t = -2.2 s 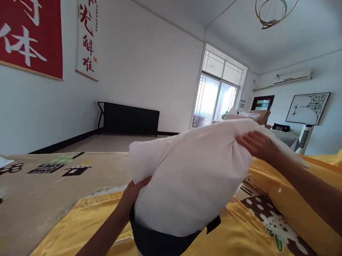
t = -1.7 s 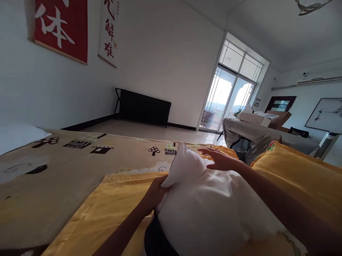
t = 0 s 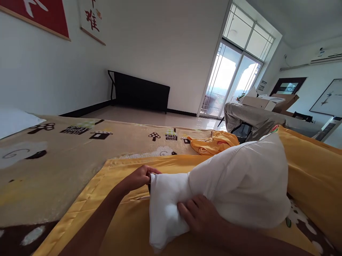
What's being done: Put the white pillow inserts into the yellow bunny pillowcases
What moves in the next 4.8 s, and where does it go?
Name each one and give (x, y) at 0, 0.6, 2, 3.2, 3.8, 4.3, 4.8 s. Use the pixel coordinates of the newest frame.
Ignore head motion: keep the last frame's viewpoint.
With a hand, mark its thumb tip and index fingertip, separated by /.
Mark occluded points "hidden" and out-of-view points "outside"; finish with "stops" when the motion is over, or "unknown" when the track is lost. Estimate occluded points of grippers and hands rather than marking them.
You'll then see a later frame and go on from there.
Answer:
white pillow insert with black trim: (227, 188) (211, 184) (209, 187) (205, 177) (221, 161) (223, 159) (219, 161)
yellow bunny pillowcase: (136, 220) (136, 220) (136, 220) (136, 220) (136, 220) (191, 214) (191, 215)
left hand: (152, 182)/(161, 179) (176, 184)/(167, 141) (171, 179)/(177, 178) (167, 171)/(168, 171) (170, 166)/(173, 175) (195, 215)/(196, 203) (191, 211)/(195, 201)
right hand: (186, 214)/(179, 207) (203, 176)/(192, 171) (198, 185)/(184, 167) (174, 168)/(176, 167) (231, 150)/(226, 151) (232, 148)/(226, 148) (227, 149)/(223, 151)

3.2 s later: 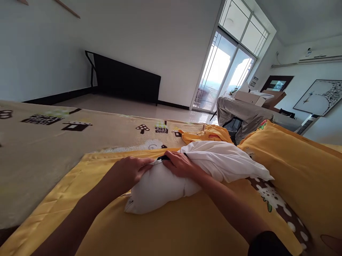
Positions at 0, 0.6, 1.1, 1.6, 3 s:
white pillow insert with black trim: (195, 171) (212, 154) (215, 152) (210, 154) (236, 153)
yellow bunny pillowcase: (166, 224) (166, 224) (180, 213) (179, 213) (184, 209)
left hand: (154, 165)/(156, 166) (158, 160)/(161, 169) (184, 208)/(185, 197) (181, 204)/(184, 195) (173, 178)/(176, 178)
right hand: (163, 162)/(164, 162) (223, 143)/(218, 144) (224, 140)/(218, 140) (219, 142)/(214, 144) (242, 141)/(237, 142)

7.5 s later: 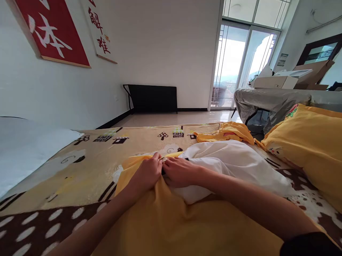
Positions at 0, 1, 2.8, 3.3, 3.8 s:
white pillow insert with black trim: (222, 169) (219, 181) (209, 179) (216, 177) (223, 176)
yellow bunny pillowcase: (184, 220) (197, 237) (161, 227) (174, 226) (173, 229)
left hand: (162, 160)/(164, 162) (174, 155)/(173, 155) (166, 193)/(162, 194) (178, 155)/(171, 164) unknown
right hand: (163, 179)/(163, 170) (182, 171)/(182, 170) (183, 228)/(171, 201) unknown

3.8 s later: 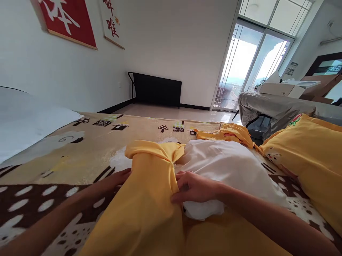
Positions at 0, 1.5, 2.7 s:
white pillow insert with black trim: (222, 172) (176, 153) (176, 153)
yellow bunny pillowcase: (166, 217) (165, 190) (176, 181)
right hand: (170, 204)/(186, 200) (174, 186)/(180, 187) (118, 177)/(122, 177)

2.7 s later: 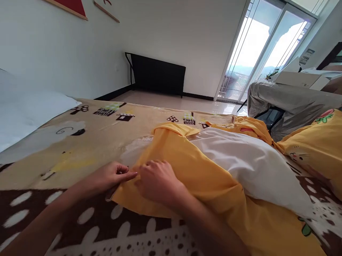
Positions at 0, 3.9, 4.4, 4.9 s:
right hand: (140, 181)/(143, 181) (159, 165)/(161, 168) (160, 161)/(164, 164) (152, 169)/(155, 174)

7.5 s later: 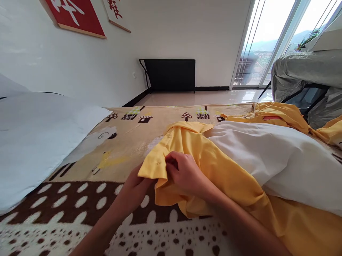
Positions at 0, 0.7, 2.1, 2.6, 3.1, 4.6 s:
yellow bunny pillowcase: (230, 181) (229, 183) (217, 195) (214, 193) (214, 189) (213, 173)
left hand: (164, 173)/(162, 168) (156, 171)/(153, 172) (139, 152)/(142, 148) (126, 153)/(126, 150) (130, 150)/(135, 147) (128, 149)/(132, 143)
right hand: (167, 166)/(163, 167) (166, 161)/(167, 164) (212, 167)/(218, 170) (242, 184)/(238, 184) (216, 164)/(211, 155) (221, 139)/(218, 135)

